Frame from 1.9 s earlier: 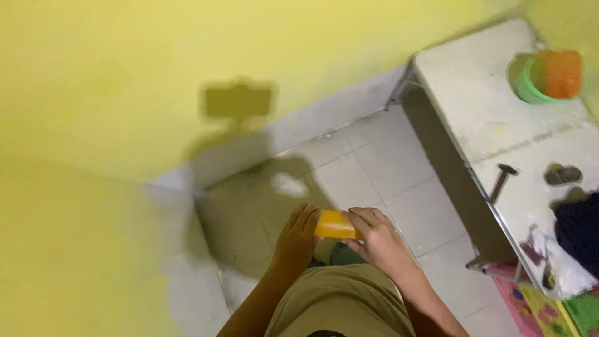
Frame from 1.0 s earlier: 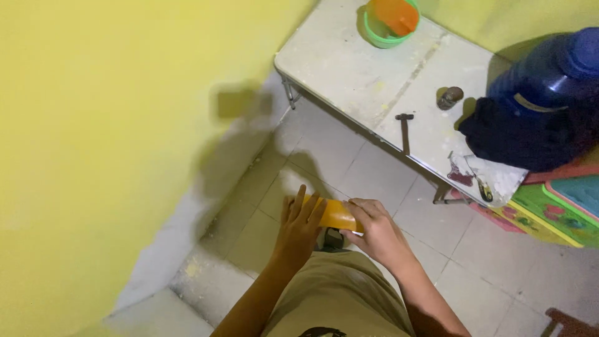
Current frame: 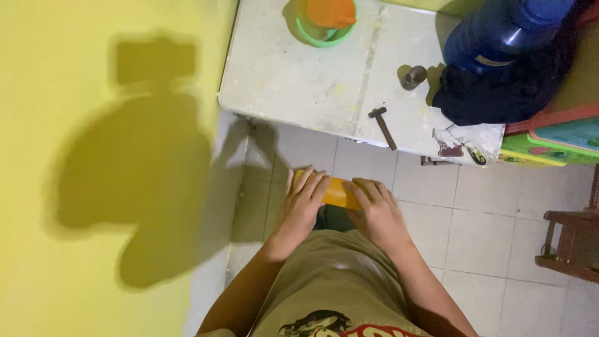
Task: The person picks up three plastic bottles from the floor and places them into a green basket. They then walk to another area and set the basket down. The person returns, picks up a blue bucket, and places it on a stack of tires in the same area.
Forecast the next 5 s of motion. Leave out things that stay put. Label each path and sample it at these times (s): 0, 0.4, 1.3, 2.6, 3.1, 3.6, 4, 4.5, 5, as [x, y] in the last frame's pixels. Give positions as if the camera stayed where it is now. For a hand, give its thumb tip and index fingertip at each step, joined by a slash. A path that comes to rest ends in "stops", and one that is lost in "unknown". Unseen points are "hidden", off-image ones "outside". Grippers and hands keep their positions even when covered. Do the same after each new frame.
yellow squeeze bottle with blue cap: [333, 191] [342, 124] [332, 44] [322, 63] [326, 58] [340, 61] [365, 81] [400, 154] [430, 206]
green plastic basket: [326, 21] [326, 21] [326, 21] [327, 23] [329, 17] [355, 17] [394, 38] [440, 125] [485, 194]
orange plastic pitcher: [331, 11] [331, 11] [331, 11] [329, 17] [334, 10] [362, 7] [401, 31] [453, 124] [503, 201]
translucent yellow bottle: hidden hidden outside [303, 5] outside outside outside [437, 82] [507, 153]
left hand: [321, 200]/[327, 175] [320, 134]/[333, 110] [321, 60]/[319, 52] [313, 61]/[307, 65] [314, 56]/[311, 58] [332, 49]/[329, 50] [360, 62]/[357, 63] [394, 141]/[393, 138] [431, 191]/[430, 186]
right hand: [353, 214]/[347, 180] [353, 145]/[356, 114] [335, 45]/[337, 57] [330, 40]/[334, 42] [335, 37]/[338, 39] [355, 47]/[360, 50] [381, 74]/[385, 79] [420, 156]/[424, 158] [452, 218]/[453, 218]

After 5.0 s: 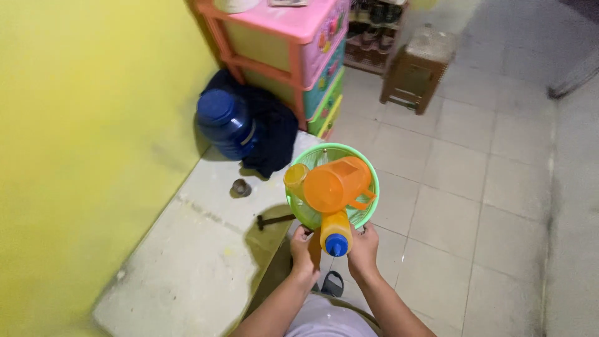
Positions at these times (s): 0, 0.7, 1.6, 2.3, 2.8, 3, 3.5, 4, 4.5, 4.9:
yellow squeeze bottle with blue cap: [335, 231] [363, 191] [458, 144] [518, 94] [541, 53] [562, 40] outside outside outside outside
green plastic basket: [332, 188] [385, 143] [498, 92] [559, 41] [588, 3] outside outside outside outside outside
orange plastic pitcher: [337, 183] [390, 143] [503, 93] [565, 41] [593, 3] outside outside outside outside outside
translucent yellow bottle: [297, 181] [357, 122] [472, 68] [536, 19] outside outside outside outside outside outside
left hand: [322, 227]/[319, 224] [355, 180]/[353, 180] [450, 129]/[448, 129] [508, 82]/[503, 86] [536, 41]/[534, 45] [551, 31]/[545, 37] [584, 8]/[584, 10] outside outside outside
right hand: [347, 220]/[349, 215] [382, 184]/[390, 178] [483, 136]/[484, 134] [536, 89]/[536, 90] [563, 47]/[561, 51] [579, 34]/[581, 35] outside outside outside outside

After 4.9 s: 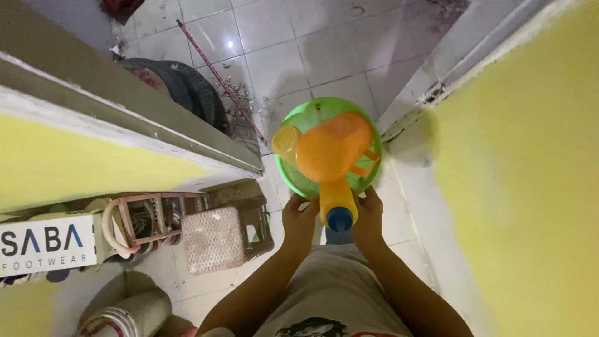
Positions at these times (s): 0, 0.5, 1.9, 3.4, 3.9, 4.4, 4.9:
yellow squeeze bottle with blue cap: [337, 202] [351, 129] outside outside outside outside outside
green plastic basket: [328, 150] [333, 102] outside outside outside outside outside
orange plastic pitcher: [333, 147] [339, 87] outside outside outside outside outside
translucent yellow bottle: [286, 142] [294, 95] outside outside outside outside outside
left hand: [317, 197]/[316, 193] [328, 150]/[326, 149] [299, 6]/[298, 11] outside outside outside outside
right hand: [347, 190]/[349, 183] [357, 142]/[357, 137] outside outside outside outside outside

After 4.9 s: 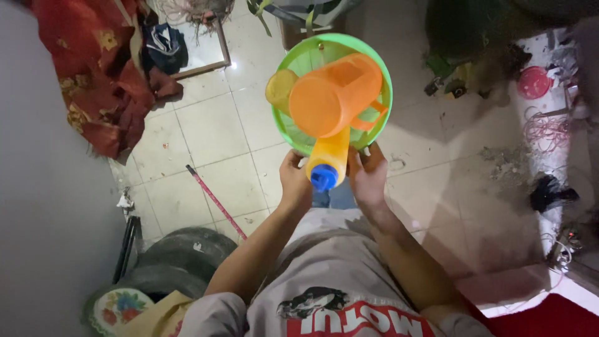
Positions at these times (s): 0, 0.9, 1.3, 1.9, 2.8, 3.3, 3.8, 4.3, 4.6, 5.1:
yellow squeeze bottle with blue cap: [328, 159] outside outside outside outside outside hidden hidden hidden hidden
green plastic basket: [332, 95] outside outside outside outside outside outside hidden hidden hidden
orange plastic pitcher: [334, 95] outside outside outside outside outside hidden hidden hidden hidden
translucent yellow bottle: [282, 90] outside outside outside hidden hidden hidden hidden hidden hidden
left hand: [319, 153]/[314, 148] [328, 1]/outside outside [329, 13]/outside [405, 106]/[427, 92] [421, 180]/[445, 177] [447, 214]/[463, 217] [460, 225]/[468, 241] [442, 269]/[444, 285] outside
right hand: [351, 145]/[352, 134] outside outside outside [408, 134]/[445, 121] [408, 200]/[452, 207] [427, 234]/[459, 258] [443, 245]/[451, 283] [420, 279]/[419, 308] outside

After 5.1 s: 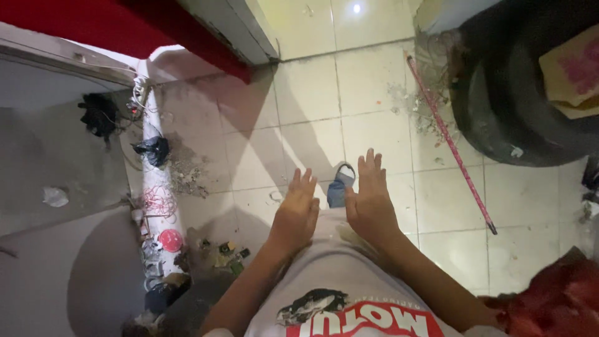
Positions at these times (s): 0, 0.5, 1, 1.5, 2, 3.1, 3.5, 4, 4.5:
left hand: [314, 203]/[314, 179] [325, 125]/[324, 97] [320, 0]/outside outside outside outside outside outside outside

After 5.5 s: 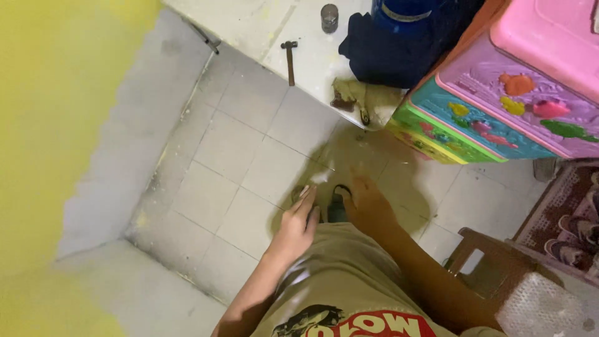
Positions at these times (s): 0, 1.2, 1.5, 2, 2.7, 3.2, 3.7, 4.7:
large blue lidded bucket: [407, 13] [407, 13] [407, 13] [407, 13] [400, 10] outside outside outside
left hand: [314, 210]/[313, 186] [334, 55]/[342, 39] [361, 22]/[369, 0] outside outside outside outside outside
right hand: [343, 191]/[352, 165] [373, 57]/[396, 41] [387, 28]/[411, 12] outside outside outside outside outside

